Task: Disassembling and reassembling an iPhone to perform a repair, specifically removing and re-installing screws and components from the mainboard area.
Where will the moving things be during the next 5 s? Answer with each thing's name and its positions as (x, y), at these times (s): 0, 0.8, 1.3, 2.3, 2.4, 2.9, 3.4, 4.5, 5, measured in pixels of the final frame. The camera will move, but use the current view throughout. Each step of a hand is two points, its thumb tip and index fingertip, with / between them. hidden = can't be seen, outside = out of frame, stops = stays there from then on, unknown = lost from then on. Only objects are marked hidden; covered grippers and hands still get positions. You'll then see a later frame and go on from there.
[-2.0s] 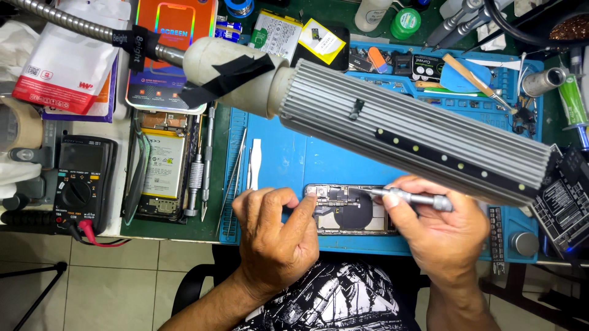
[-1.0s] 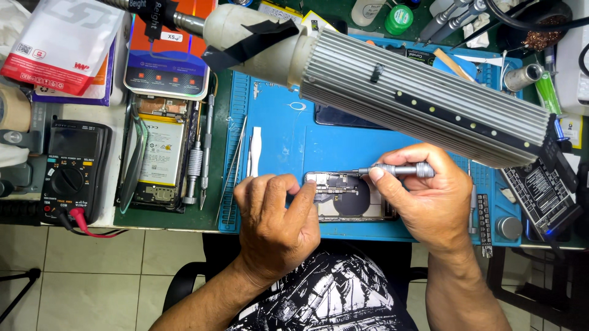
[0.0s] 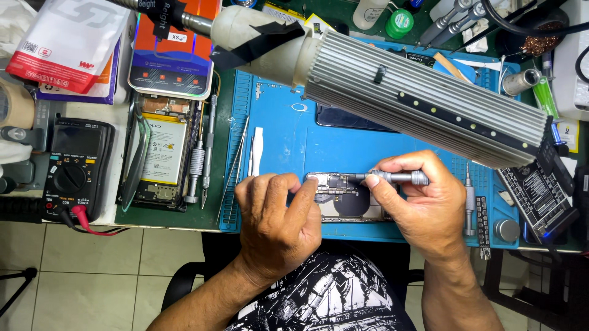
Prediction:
silver precision screwdriver: (390, 177) (381, 192) (430, 194) (494, 172) (494, 172) (498, 179) (412, 182) (383, 176) (381, 175)
left hand: (293, 193)/(313, 182) (323, 189)/(321, 192) (322, 194)/(321, 192) (324, 192)/(322, 190) (323, 192)/(321, 190) (322, 191)/(322, 189) (313, 185)/(316, 185) (308, 182)/(311, 184) (314, 186)/(317, 188)
right hand: (370, 177)/(386, 170) (359, 195)/(375, 183) (404, 195)/(425, 187) (474, 162)/(494, 161) (475, 160)/(495, 161) (466, 168)/(492, 167) (392, 177)/(407, 175) (361, 172)/(376, 171) (359, 172)/(374, 171)

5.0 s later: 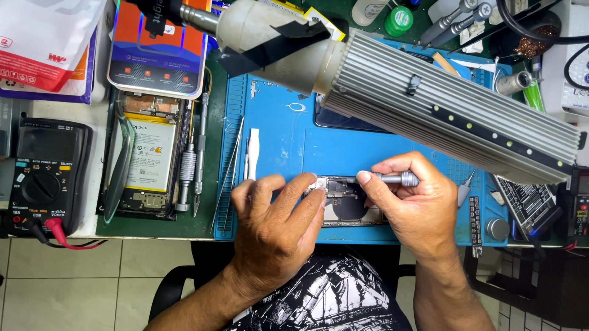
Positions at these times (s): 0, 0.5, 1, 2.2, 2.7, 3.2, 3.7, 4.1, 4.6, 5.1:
silver precision screwdriver: (384, 178) (381, 179) (348, 177) hidden (373, 173) (510, 218) (531, 270) (526, 272) (518, 262) (457, 224)
left hand: (318, 191)/(321, 193) (320, 197)/(320, 205) (312, 194)/(314, 203) (313, 198)/(314, 200) (316, 194)/(316, 196) (323, 192)/(329, 195) (452, 134)/(427, 141) (434, 127)/(427, 135) (452, 124)/(420, 131) (329, 207)/(326, 192)
right hand: (361, 174)/(376, 173) (360, 175)/(375, 173) (326, 176)/(373, 188) (327, 176)/(345, 157) (361, 178)/(365, 129) (502, 211)/(539, 183) (530, 267)/(556, 239) (525, 269)/(549, 242) (513, 258)/(541, 237) (440, 225)/(477, 193)

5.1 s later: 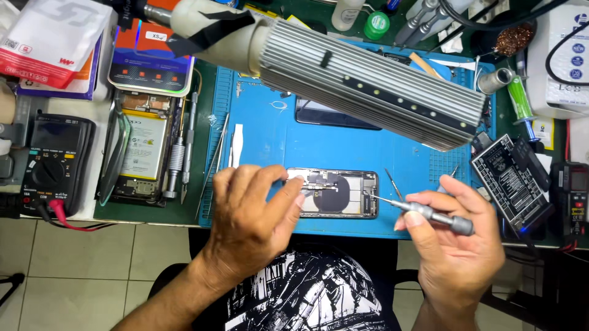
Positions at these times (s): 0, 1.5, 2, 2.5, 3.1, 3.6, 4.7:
silver precision screwdriver: (426, 212) (522, 194) (504, 193) (457, 188) (497, 195) (416, 191) (423, 182)
left hand: (299, 194)/(297, 180) (337, 220)/(321, 177) (336, 221)/(314, 178) (354, 239)/(332, 173) (361, 233)/(336, 173) (360, 225)/(342, 172) (361, 226)/(341, 171)
right hand: (409, 214)/(445, 181) (516, 187)/(578, 177) (478, 174)/(546, 163) (442, 180)/(500, 157) (473, 186)/(535, 167) (405, 193)/(459, 166) (413, 179)/(444, 176)

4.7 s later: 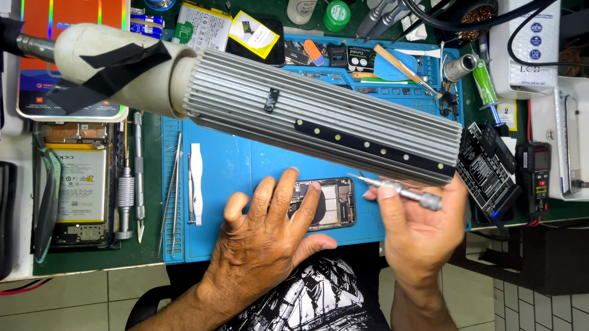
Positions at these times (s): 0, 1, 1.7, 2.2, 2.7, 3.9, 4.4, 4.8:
silver precision screwdriver: (397, 189) (452, 163) (366, 211) (350, 211) (351, 211) (361, 216) (330, 234) (321, 239)
left hand: (339, 243)/(312, 187) (339, 245)/(313, 189) (336, 240)/(310, 186) (336, 239)/(310, 186) (337, 235)/(312, 187) (311, 206)/(306, 187) (289, 210)/(302, 207) (284, 210)/(294, 211)
right hand: (387, 187)/(417, 182) (415, 155)/(465, 126) (355, 211)/(371, 205) (340, 214)/(352, 212) (339, 215)/(350, 213) (354, 221)/(369, 217) (332, 252)/(350, 251) (321, 254)/(336, 255)

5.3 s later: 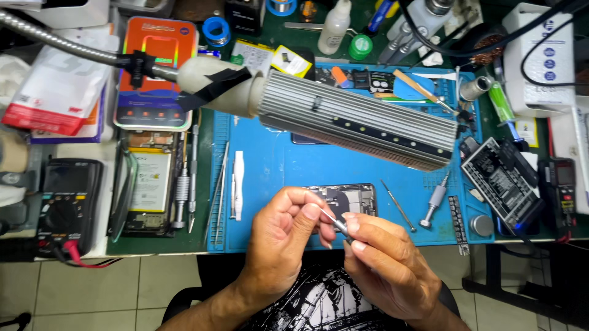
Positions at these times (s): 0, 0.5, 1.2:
silver precision screwdriver: (345, 230) (356, 230) (364, 226)
right hand: (346, 250)/(357, 246) (355, 246)/(372, 241) (357, 235)/(375, 223)

